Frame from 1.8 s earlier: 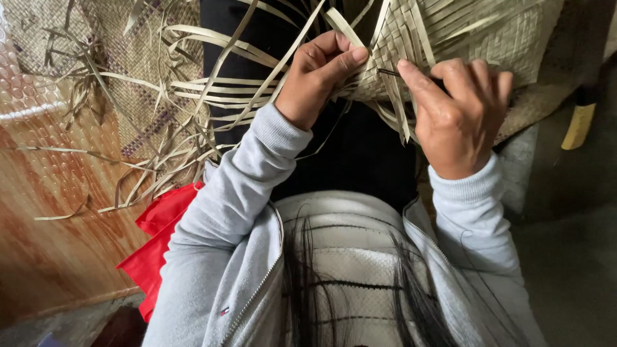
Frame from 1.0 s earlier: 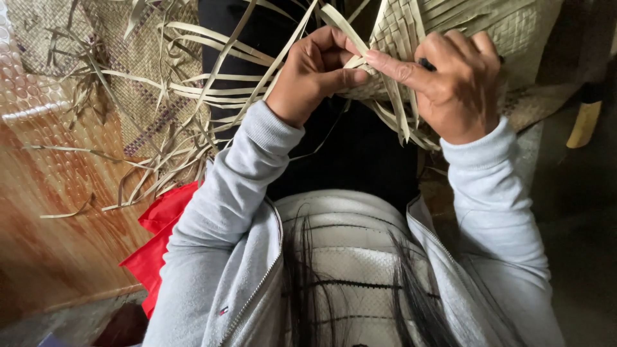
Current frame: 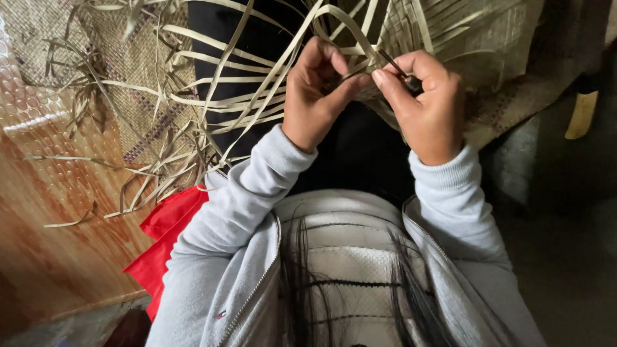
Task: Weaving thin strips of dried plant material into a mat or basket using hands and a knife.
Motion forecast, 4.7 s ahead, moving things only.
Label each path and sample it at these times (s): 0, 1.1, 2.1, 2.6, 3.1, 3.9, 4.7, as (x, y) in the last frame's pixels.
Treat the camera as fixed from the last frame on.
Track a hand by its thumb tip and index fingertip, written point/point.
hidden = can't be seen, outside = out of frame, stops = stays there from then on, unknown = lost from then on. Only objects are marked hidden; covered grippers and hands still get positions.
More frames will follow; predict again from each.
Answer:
partly woven straw basket: (439, 39) (449, 37) (465, 13) (466, 18) (459, 20) (457, 17) (447, 27)
thin dark metal weaving tool: (398, 69) (409, 87) (416, 56) (414, 61) (396, 70) (401, 95) (439, 152)
left hand: (365, 82)/(341, 71) (364, 87)/(335, 74) (362, 76)/(385, 13) (373, 61)/(366, 10) (365, 54)/(352, 20) (365, 67)/(348, 20) (354, 43)/(351, 50)
right hand: (378, 76)/(387, 77) (376, 88)/(386, 89) (386, 63)/(386, 63) (384, 60)/(387, 66) (372, 68)/(374, 76) (384, 94)/(394, 103) (416, 151)/(423, 156)

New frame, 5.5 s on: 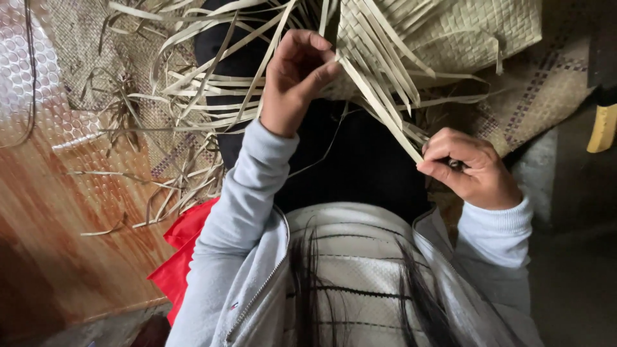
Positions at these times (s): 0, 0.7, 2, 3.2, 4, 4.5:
partly woven straw basket: (419, 37) (425, 39) (403, 35) (420, 36) (423, 34) (418, 35)
yellow-handled knife with perforated blade: (605, 72) (605, 72) (586, 91) (370, 96) (372, 96) (370, 121)
thin dark metal weaving tool: (453, 163) hidden hidden (400, 73) (408, 76) (404, 105)
left hand: (337, 70)/(326, 48) (375, 116)/(374, 118) (353, 99)/(359, 105) (356, 110)/(355, 116) (362, 108)/(364, 110) (357, 107)/(360, 111)
right hand: (420, 171)/(428, 167) (501, 88)/(502, 99) outside/(600, 66) (376, 87)/(399, 104) (380, 82)/(397, 110) (376, 108)/(394, 131)

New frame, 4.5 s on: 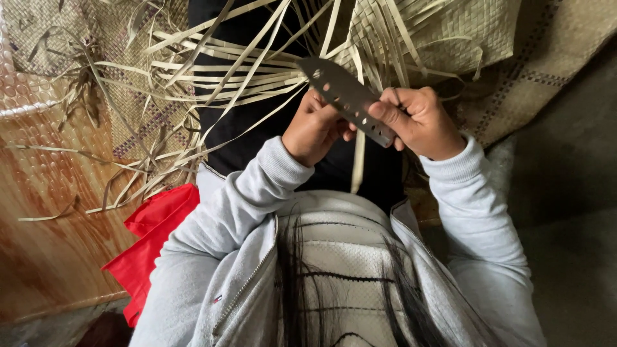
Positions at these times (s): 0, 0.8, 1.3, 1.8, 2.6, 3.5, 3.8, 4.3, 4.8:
partly woven straw basket: (419, 35) (424, 38) (428, 37) (427, 38) (432, 42) stops
yellow-handled knife with perforated blade: (366, 114) (374, 110) (382, 98) (386, 101) (391, 108) (397, 111) (389, 119) (389, 116) (395, 117)
thin dark metal weaving tool: (399, 102) (411, 102) (421, 102) (420, 119) hidden (428, 128) (423, 124) (414, 118) (420, 125)
left hand: (353, 100)/(356, 104) (355, 105)/(358, 108) (365, 113)/(367, 115) (367, 117)/(363, 120) (372, 118)/(367, 121) (379, 127)/(376, 125) (383, 130)/(378, 125) (379, 124)/(376, 122) (379, 125)/(380, 120)
right hand: (372, 102)/(386, 127) (382, 100)/(398, 129) (380, 107)/(405, 125) (367, 127)/(412, 132) (373, 122)/(413, 136) (389, 149)/(399, 129) (375, 143)/(411, 144) (376, 136)/(397, 153) (376, 138)/(393, 152)

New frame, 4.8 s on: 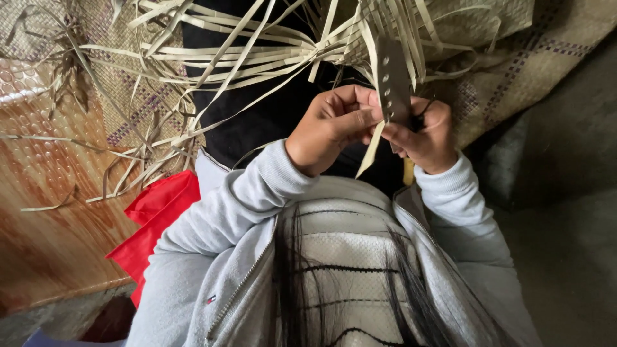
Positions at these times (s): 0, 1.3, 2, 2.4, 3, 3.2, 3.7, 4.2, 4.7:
partly woven straw basket: (434, 21) (433, 28) (436, 28) (434, 30) (431, 32) (429, 33) (431, 32) (429, 33) (441, 35)
yellow-handled knife with perforated blade: (396, 104) (395, 112) (398, 121) (392, 125) (390, 135) (382, 146) (458, 128) (444, 131) (413, 138)
thin dark metal weaving tool: (424, 110) (423, 126) hidden hidden hidden hidden hidden hidden hidden
left hand: (380, 112)/(381, 106) (384, 128)/(380, 116) (383, 133)/(377, 132) (382, 141)/(377, 131) (388, 139)/(386, 120) (383, 125)/(382, 111) (369, 114)/(370, 103) (390, 120)/(386, 102) (398, 143)/(401, 120)
right hand: (377, 126)/(395, 140) (372, 143)/(399, 140) (381, 142)/(402, 143) (377, 149)/(399, 141) (368, 166)/(388, 158) (371, 171)/(388, 161) (448, 160)/(454, 134) (430, 168)/(453, 141) (394, 179)/(437, 150)

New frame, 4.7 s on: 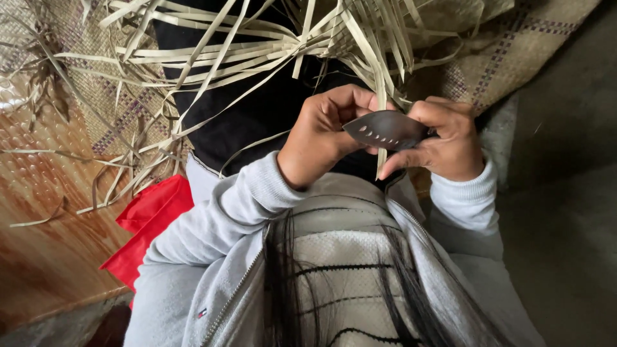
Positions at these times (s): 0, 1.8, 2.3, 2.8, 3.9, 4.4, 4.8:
partly woven straw basket: (415, 19) (399, 20) (432, 4) (421, 1) (416, 8) stops
yellow-handled knife with perforated blade: (393, 131) (550, 26) (590, 33) stops
left hand: (380, 137)/(380, 113) (319, 69)/(322, 48) (302, 61)/(311, 40) (309, 26)/outside (322, 35)/(322, 12) (327, 40)/(325, 17) (328, 40)/(325, 17)
right hand: (380, 173)/(422, 141) (567, 2)/(564, 0) (382, 83)/(371, 47) (374, 57)/(361, 21) (368, 79)/(351, 52) (371, 81)/(350, 48) (368, 80)/(349, 46)

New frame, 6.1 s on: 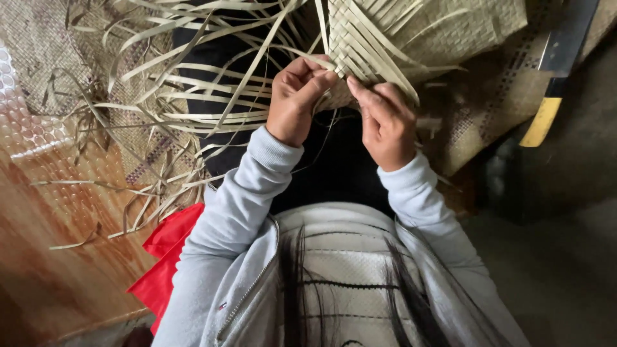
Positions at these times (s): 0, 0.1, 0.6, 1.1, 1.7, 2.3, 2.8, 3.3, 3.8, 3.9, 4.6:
partly woven straw basket: (410, 34) (405, 36) (409, 33) (411, 35) (414, 30) (408, 34) (417, 39) (421, 48) (418, 51) (419, 50) (410, 46)
left hand: (328, 80)/(329, 67) (327, 77)/(329, 78) (331, 76)/(323, 52) (347, 106)/(351, 85) (358, 138)/(356, 125) (326, 85)/(320, 82) (337, 71)/(333, 67) (342, 70)/(338, 68) (355, 76)/(346, 71) (357, 76)/(348, 71) (331, 67)/(329, 63)
right hand: (360, 96)/(349, 81) (361, 96)/(349, 85) (355, 105)/(352, 82) (356, 121)/(352, 138) (386, 131)/(376, 138) (366, 110)/(377, 100) (370, 109)/(375, 100) (380, 109)/(377, 94) (391, 102)/(384, 94) (392, 103)/(386, 92) (377, 107)/(376, 92)

